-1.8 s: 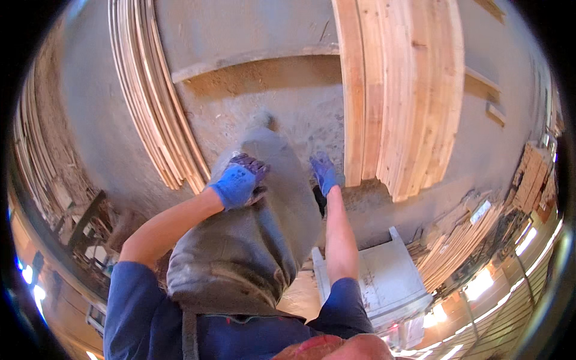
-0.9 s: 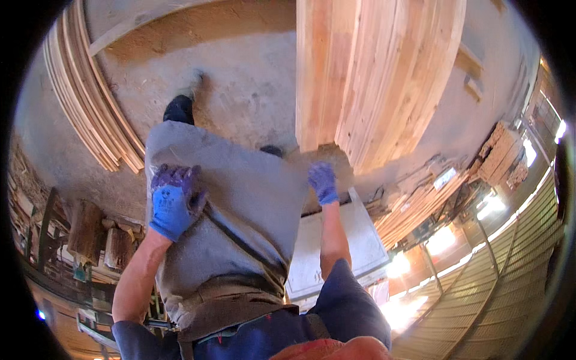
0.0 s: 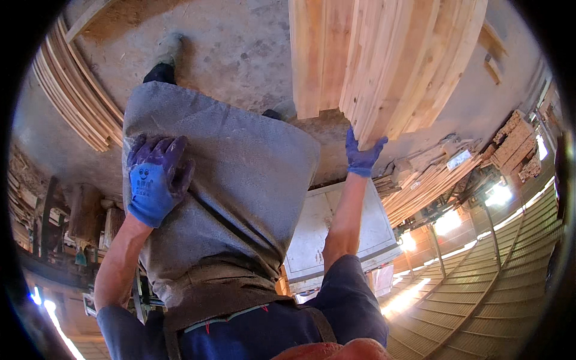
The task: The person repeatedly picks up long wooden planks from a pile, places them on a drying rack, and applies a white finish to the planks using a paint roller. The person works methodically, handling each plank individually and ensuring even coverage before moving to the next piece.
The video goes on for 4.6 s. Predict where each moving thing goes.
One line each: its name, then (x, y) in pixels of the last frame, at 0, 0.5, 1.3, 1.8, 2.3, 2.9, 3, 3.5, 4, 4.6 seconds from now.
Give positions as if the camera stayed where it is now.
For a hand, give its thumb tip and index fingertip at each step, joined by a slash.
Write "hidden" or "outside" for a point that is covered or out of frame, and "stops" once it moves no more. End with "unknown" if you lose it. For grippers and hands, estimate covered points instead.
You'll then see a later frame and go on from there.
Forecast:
bundle of long wooden planks: (396, 49) (414, 45) hidden hidden hidden hidden hidden hidden hidden hidden
left hand: (185, 162)/(182, 140) (237, 143)/(226, 117) (445, 245)/(425, 188) (175, 315)/(179, 287) (148, 256)/(159, 244) unknown
right hand: (387, 139)/(373, 124) (392, 156)/(380, 140) (388, 265)/(401, 212) (240, 316)/(225, 282) unknown

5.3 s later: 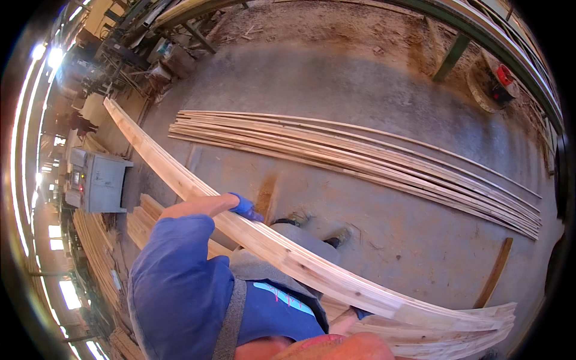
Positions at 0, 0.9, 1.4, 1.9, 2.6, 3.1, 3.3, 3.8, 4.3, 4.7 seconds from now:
bundle of long wooden planks: (292, 258) (326, 258) (336, 275) (377, 323) (448, 199) (423, 121) (413, 127) (390, 118) (323, 106) (320, 125)
left hand: (253, 220)/(241, 218) (268, 214)/(261, 209) (266, 238)/(258, 234) (243, 288)/(235, 284) (233, 186)/(214, 189) (237, 90)/(222, 98) (257, 90)/(249, 97) (300, 134)/(307, 89) (290, 133)/(284, 91) (325, 132)/(314, 98)
right hand: (397, 283)/(392, 272) (423, 295)/(423, 281) (433, 294)/(435, 277) (434, 327)/(439, 314) (486, 203)/(482, 188) (454, 141)/(445, 135) (406, 143)/(397, 149) (400, 132)/(389, 146) (348, 80)/(352, 75) (389, 109)/(400, 116)

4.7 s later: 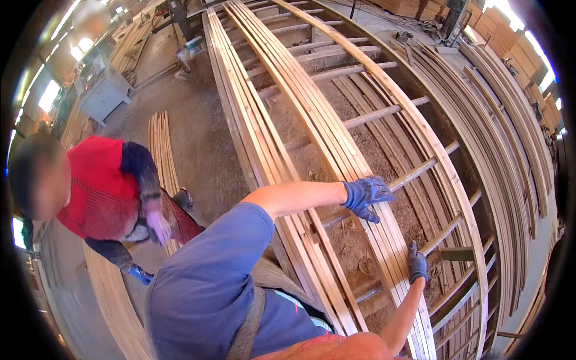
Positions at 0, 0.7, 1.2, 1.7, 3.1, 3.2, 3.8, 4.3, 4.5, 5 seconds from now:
bundle of long wooden planks: (371, 209) (313, 178) (309, 73) stops
teal hopper glue roller: hidden (196, 40) (196, 40) (196, 40) (191, 32) (190, 29) (224, 8) outside outside (229, 9)
left hand: (375, 222)/(392, 198) (296, 225)/(317, 208) (204, 124)/(210, 118) (165, 150)/(172, 152) (150, 93)/(153, 94) (149, 91)/(152, 93) (170, 79)/(171, 83) (177, 72)/(180, 75) (173, 68)/(176, 71) (183, 72)/(184, 75)
right hand: (410, 246)/(408, 255) (369, 226)/(374, 226) (275, 83)/(285, 71) (204, 35)/(208, 31) (192, 32)/(195, 33) (191, 30)/(194, 31) (223, 11)/(224, 11) (226, 1)/(228, 2) outside (227, 12)/(229, 12)

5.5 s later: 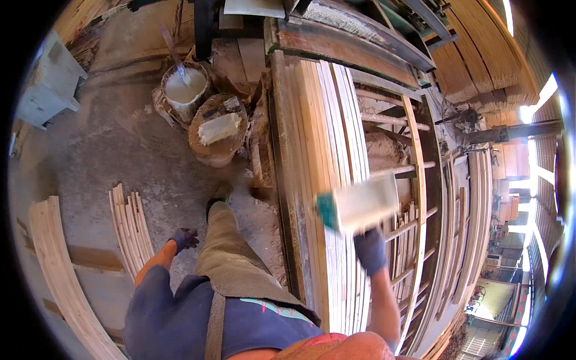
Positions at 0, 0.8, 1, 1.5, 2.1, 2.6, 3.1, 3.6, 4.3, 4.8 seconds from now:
teal hopper glue roller: (356, 204) (353, 56) (368, 105) (385, 239) (377, 339) outside outside outside outside outside
left hand: (197, 231)/(197, 236) (180, 233)/(183, 241) (184, 208)/(191, 212) (228, 254)/(228, 250) (233, 319)/(234, 318) (277, 357)/(277, 354) outside outside outside outside
right hand: (357, 229)/(358, 229) (358, 83)/(360, 88) (353, 71)/(351, 81) (387, 240)/(385, 240) (375, 327)/(374, 324) outside outside outside outside outside

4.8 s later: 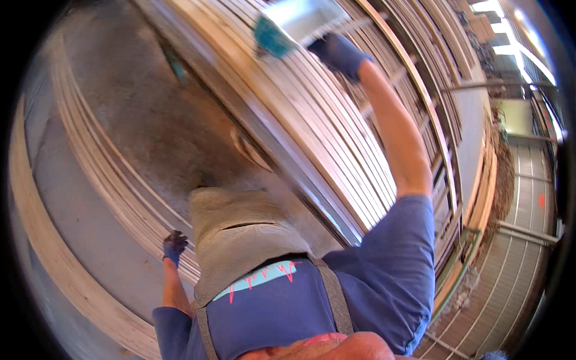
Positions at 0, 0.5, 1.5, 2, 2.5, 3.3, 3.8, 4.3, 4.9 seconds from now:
teal hopper glue roller: (297, 22) (411, 208) (429, 276) (430, 280) (427, 290) (399, 266) (419, 292) (427, 284) (427, 280)
left hand: (174, 230)/(181, 232) (239, 264)/(243, 265) (320, 306)/(318, 307) (308, 313)/(308, 314) (307, 306)/(306, 307) (309, 290)/(309, 288) (309, 305)/(308, 307) (315, 305)/(314, 304) (301, 319)/(302, 319)
right hand: (308, 46)/(309, 46) (411, 226)/(409, 218) (425, 285)/(427, 281) (426, 288)/(428, 284) (424, 297)/(426, 292) (405, 261)/(403, 256) (416, 300)/(418, 296) (422, 293)/(423, 290) (423, 289)/(424, 283)

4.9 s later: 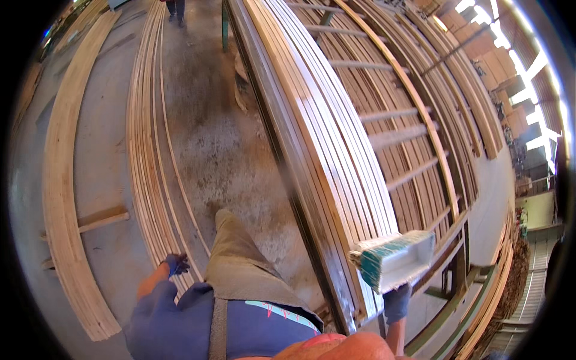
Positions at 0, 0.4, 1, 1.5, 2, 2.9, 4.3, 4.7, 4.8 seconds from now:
teal hopper glue roller: (396, 261) (316, 60) outside outside outside outside outside outside outside
left hand: (185, 253)/(188, 261) (179, 173)/(182, 179) (185, 60)/(189, 65) (223, 5)/(223, 10) (166, 24)/(166, 28) outside outside outside outside
right hand: (386, 279)/(390, 270) (319, 73)/(323, 76) outside outside outside outside outside outside outside

